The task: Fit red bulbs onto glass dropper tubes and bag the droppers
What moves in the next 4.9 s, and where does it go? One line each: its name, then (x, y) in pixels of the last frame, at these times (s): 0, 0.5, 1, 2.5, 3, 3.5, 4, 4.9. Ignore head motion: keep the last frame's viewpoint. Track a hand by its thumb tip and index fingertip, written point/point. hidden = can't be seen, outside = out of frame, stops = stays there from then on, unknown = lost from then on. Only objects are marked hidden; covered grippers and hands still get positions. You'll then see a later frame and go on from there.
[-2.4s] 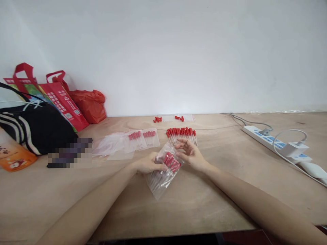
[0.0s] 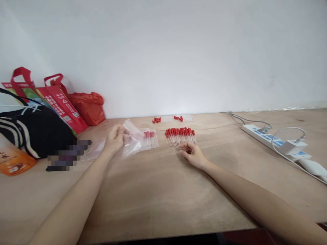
clear zip bag: (133, 138) (167, 168) (164, 167) (173, 163) stops
glass dropper with red bulb: hidden hidden hidden hidden (194, 137) (195, 137) (198, 129) (187, 156)
left hand: (122, 128)/(126, 131) (167, 169)/(172, 159) (170, 176)/(175, 160) (168, 173)/(172, 157) (169, 173)/(173, 162) (168, 173)/(172, 162) (169, 173)/(172, 162) (168, 173)/(172, 157)
right hand: (180, 152)/(180, 148) (182, 158)/(182, 160) (182, 169)/(182, 170) (188, 158)/(186, 162) (190, 137)/(193, 139) (192, 135)/(196, 140) (196, 133)/(198, 135) (188, 158)/(192, 155)

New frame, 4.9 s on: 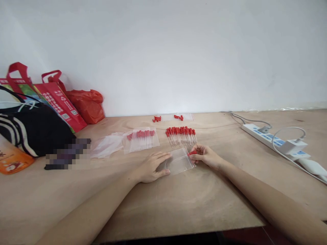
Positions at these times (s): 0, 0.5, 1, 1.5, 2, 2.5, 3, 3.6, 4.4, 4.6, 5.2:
glass dropper with red bulb: (188, 155) (177, 163) (176, 161) (176, 162) (175, 161) (175, 160) (176, 162) (176, 164) (176, 163) (176, 163) hidden
glass dropper with red bulb: hidden hidden (195, 137) (207, 134) (199, 149) (188, 155) (177, 159) (176, 160) (176, 160) (175, 160) hidden
glass dropper with red bulb: hidden hidden hidden hidden hidden hidden hidden (194, 137) (200, 146) (196, 146) (181, 154)
right hand: (190, 157)/(193, 154) (185, 162)/(180, 163) (196, 136)/(199, 135) (205, 136)/(206, 128) (197, 147)/(203, 144) (191, 154)/(195, 152) (184, 162)/(186, 162) (194, 136)/(196, 135) (197, 144)/(204, 138) (197, 142)/(202, 140) (185, 153)/(184, 152)

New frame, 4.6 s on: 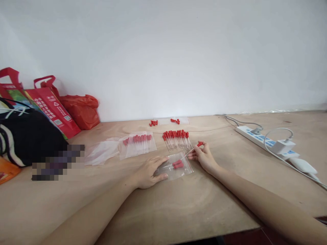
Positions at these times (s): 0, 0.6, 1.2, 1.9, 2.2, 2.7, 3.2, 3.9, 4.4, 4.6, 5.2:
glass dropper with red bulb: (194, 149) (179, 158) (172, 158) hidden hidden hidden hidden hidden hidden hidden hidden
glass dropper with red bulb: hidden hidden hidden (188, 139) (190, 139) (197, 151) (197, 148) (174, 160) hidden hidden hidden
left hand: (167, 177)/(170, 160) (168, 176)/(170, 160) (167, 176)/(172, 161) (167, 177)/(172, 163) (167, 177)/(172, 163) (167, 177)/(171, 163) (168, 177)/(171, 163) (167, 176)/(171, 158) (167, 177)/(174, 165) (167, 177)/(174, 168) (167, 176)/(173, 164)
right hand: (194, 146)/(199, 143) (182, 157)/(181, 156) (180, 156)/(177, 157) (188, 140)/(189, 139) (190, 138)/(189, 136) (195, 148)/(201, 140) (196, 144)/(204, 141) (180, 155)/(179, 155) (189, 142)/(192, 142) (187, 142)/(190, 139) (188, 141)/(189, 140)

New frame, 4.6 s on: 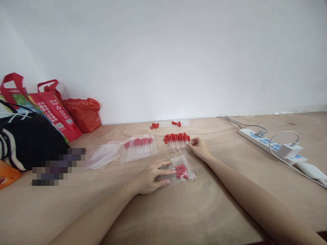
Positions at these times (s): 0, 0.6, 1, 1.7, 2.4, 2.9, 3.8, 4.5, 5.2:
clear zip bag: (176, 171) (176, 170) (176, 171) (176, 170) (176, 170) (175, 169) (174, 171) (175, 171) (167, 176)
glass dropper with red bulb: (191, 143) (191, 142) (197, 147) (196, 151) (198, 152) (195, 155) (178, 166) hidden hidden
left hand: (169, 182)/(176, 173) (169, 181)/(175, 169) (169, 181)/(175, 168) (170, 181)/(175, 168) (169, 181)/(175, 171) (169, 180)/(173, 164) (169, 180)/(173, 162) (168, 181)/(174, 162) (169, 173)/(166, 154)
right hand: (189, 145)/(192, 142) (190, 144)/(191, 143) (195, 150)/(204, 136) (190, 152)/(197, 145) (197, 148)/(200, 151) (193, 151)/(198, 151) (183, 168)/(183, 167) (182, 164)/(185, 167) (178, 164)/(174, 162)

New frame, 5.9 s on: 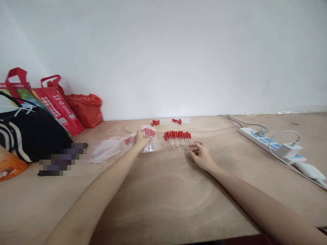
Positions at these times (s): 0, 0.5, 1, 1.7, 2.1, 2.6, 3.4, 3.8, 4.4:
clear zip bag: hidden hidden (98, 152) (168, 164) (166, 165) (172, 164) stops
glass dropper with red bulb: hidden hidden hidden hidden hidden (191, 140) (199, 144) (202, 145) (184, 159)
left hand: (153, 137)/(145, 130) (120, 141)/(114, 139) (107, 144)/(109, 147) (171, 170)/(172, 159) (172, 172)/(173, 159) (163, 173)/(167, 159) (165, 177)/(170, 163) (165, 174)/(171, 162) (166, 175)/(170, 160)
right hand: (189, 151)/(189, 148) (188, 151)/(188, 149) (188, 152)/(187, 149) (184, 168)/(181, 164) (183, 184)/(174, 171) (189, 177)/(180, 169) unknown

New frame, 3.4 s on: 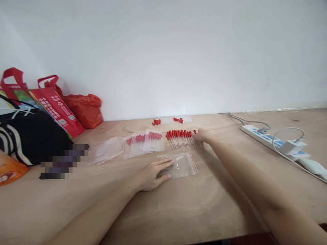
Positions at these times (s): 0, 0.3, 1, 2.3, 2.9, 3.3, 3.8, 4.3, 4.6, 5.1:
glass dropper with red bulb: (203, 143) (205, 144) (188, 158) (178, 161) (179, 161) (179, 165) stops
glass dropper with red bulb: hidden hidden hidden hidden (189, 156) (179, 161) stops
glass dropper with red bulb: hidden hidden hidden hidden hidden hidden (190, 139) (196, 144) (202, 148) (200, 149)

